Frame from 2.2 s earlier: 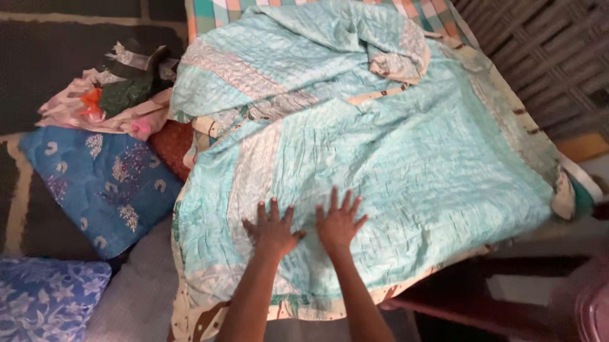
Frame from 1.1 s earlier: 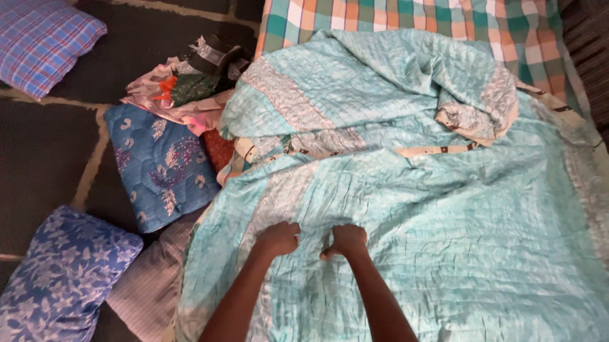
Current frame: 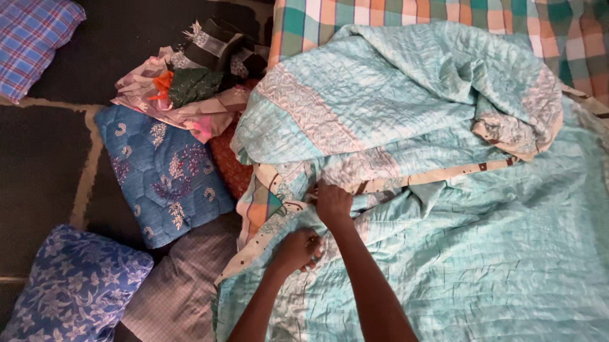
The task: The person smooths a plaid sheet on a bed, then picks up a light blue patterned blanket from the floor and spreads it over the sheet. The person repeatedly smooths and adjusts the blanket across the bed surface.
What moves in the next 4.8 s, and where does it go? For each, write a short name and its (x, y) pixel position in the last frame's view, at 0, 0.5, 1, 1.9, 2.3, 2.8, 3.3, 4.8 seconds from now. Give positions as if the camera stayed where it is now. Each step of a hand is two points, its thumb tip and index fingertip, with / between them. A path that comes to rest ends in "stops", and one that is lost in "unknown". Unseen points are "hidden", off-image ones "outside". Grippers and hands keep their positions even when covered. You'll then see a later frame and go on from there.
light blue patterned blanket: (419, 195) (420, 181) (417, 174) (420, 164) (413, 171) (408, 183) (393, 184) (461, 193)
left hand: (318, 243)/(319, 247) (318, 232)/(314, 224) (319, 218)/(298, 183) (258, 147)/(253, 123) (331, 201)/(336, 175) (352, 198)/(348, 178) (420, 198)/(413, 173) (514, 211)/(507, 190)
right hand: (323, 197)/(323, 182) (320, 170)/(331, 153) (302, 188)/(303, 150) (351, 52)/(374, 17) (367, 190)/(385, 172) (446, 233)/(470, 225) (451, 245)/(481, 239) (566, 260)/(577, 247)

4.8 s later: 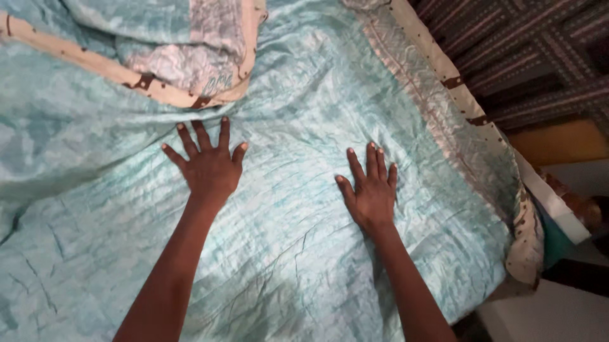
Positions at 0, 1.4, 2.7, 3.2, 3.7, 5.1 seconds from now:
light blue patterned blanket: (247, 171) (247, 171) (247, 171) (353, 128) (249, 131) (249, 131)
left hand: (244, 145)/(222, 119) (428, 42)/(424, 12) (484, 140)/(485, 116) (477, 146)/(484, 122) (466, 145)/(475, 126) outside
right hand: (337, 177)/(350, 149) (440, 77)/(452, 58) (467, 153)/(490, 129) (507, 170)/(526, 166) (434, 178)/(460, 161) (126, 226)/(152, 197)

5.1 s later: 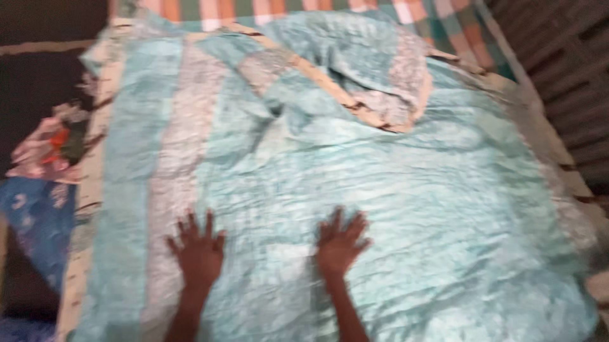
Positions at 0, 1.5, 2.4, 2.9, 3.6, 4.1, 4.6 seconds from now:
light blue patterned blanket: (328, 181) (328, 181) (264, 148) (257, 144) (273, 123) (280, 132) (276, 131)
left hand: (221, 234)/(206, 212) (152, 235)/(138, 207) (135, 224)/(144, 215) (127, 153)/(146, 138) (143, 128)/(150, 127) (169, 117)/(177, 116) (168, 101)/(188, 91)
right hand: (324, 223)/(342, 208) (222, 237)/(236, 214) (175, 173)/(205, 171) (171, 184)/(184, 176) (174, 170)/(188, 171) (179, 162)/(193, 175) (187, 152)/(207, 172)

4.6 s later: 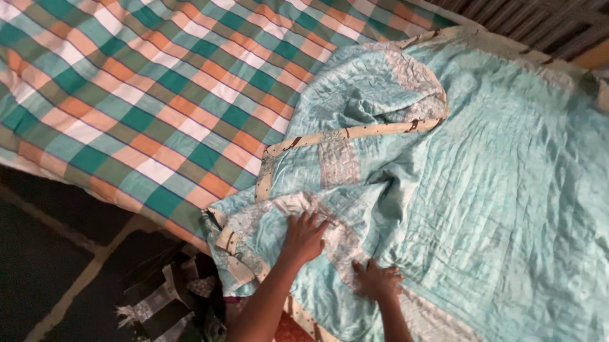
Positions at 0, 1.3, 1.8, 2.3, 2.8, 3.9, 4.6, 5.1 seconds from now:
light blue patterned blanket: (423, 185) (401, 227) (407, 218) (409, 216) (402, 215) (398, 205) stops
left hand: (324, 242)/(327, 220) (325, 197)/(318, 191) (347, 219)/(356, 210) (339, 185)/(349, 172) (325, 156)/(335, 152) (366, 206)/(368, 189) (344, 178)/(344, 161) (323, 187)/(343, 186)
right hand: (356, 261)/(371, 260) (370, 256)/(377, 254) (406, 223)/(412, 223) (391, 220)/(399, 214) (360, 217)/(368, 200) (372, 218)/(376, 211) (380, 216)/(393, 211) (383, 216)/(391, 209)

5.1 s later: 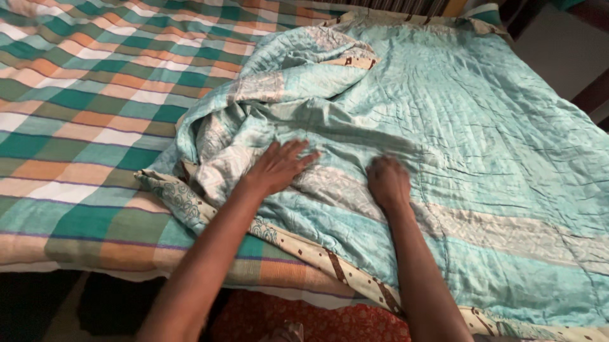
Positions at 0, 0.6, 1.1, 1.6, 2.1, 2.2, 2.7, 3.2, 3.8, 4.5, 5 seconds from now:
light blue patterned blanket: (381, 157) (386, 156) (397, 153) (387, 147) (382, 141) (385, 146) (397, 182) (407, 201) (404, 184) (406, 176) (391, 175)
left hand: (291, 162)/(314, 151) (350, 141)/(347, 125) (321, 166)/(320, 139) (306, 154)/(294, 140) (305, 128)/(295, 113) (304, 123)/(293, 113) (299, 189)/(289, 185) (272, 221)/(276, 213) (247, 212)/(245, 200) (102, 112)/(98, 84) (103, 156)/(99, 137)
right hand: (373, 166)/(377, 158) (362, 178)/(371, 185) (362, 173)/(373, 176) (366, 169)/(371, 173) (386, 145)/(394, 149) (389, 144)/(398, 149) (372, 201)/(390, 215) (346, 261)/(354, 228) (394, 197)/(382, 193) (370, 208)/(376, 207) (333, 253)/(343, 219)

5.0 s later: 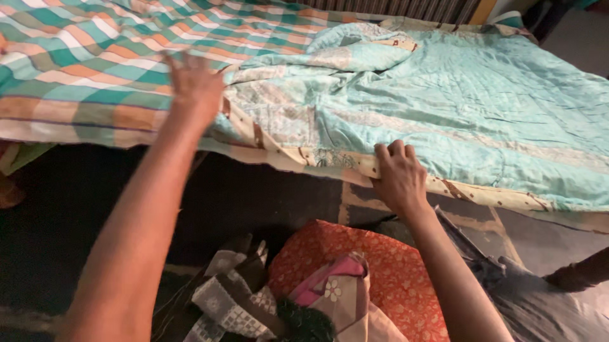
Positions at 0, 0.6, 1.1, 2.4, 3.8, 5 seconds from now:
light blue patterned blanket: (419, 109) (406, 113) (396, 118) (397, 108) (382, 105) (374, 89)
left hand: (213, 96)/(210, 85) (300, 177)/(316, 134) (329, 109)/(321, 108) (316, 109)/(314, 112) (311, 98)/(292, 97) (275, 42)/(269, 41)
right hand: (372, 177)/(381, 149) (365, 187)/(372, 165) (381, 122)/(385, 121) (358, 118)/(365, 121) (355, 105)/(352, 106) (334, 114)/(339, 98)

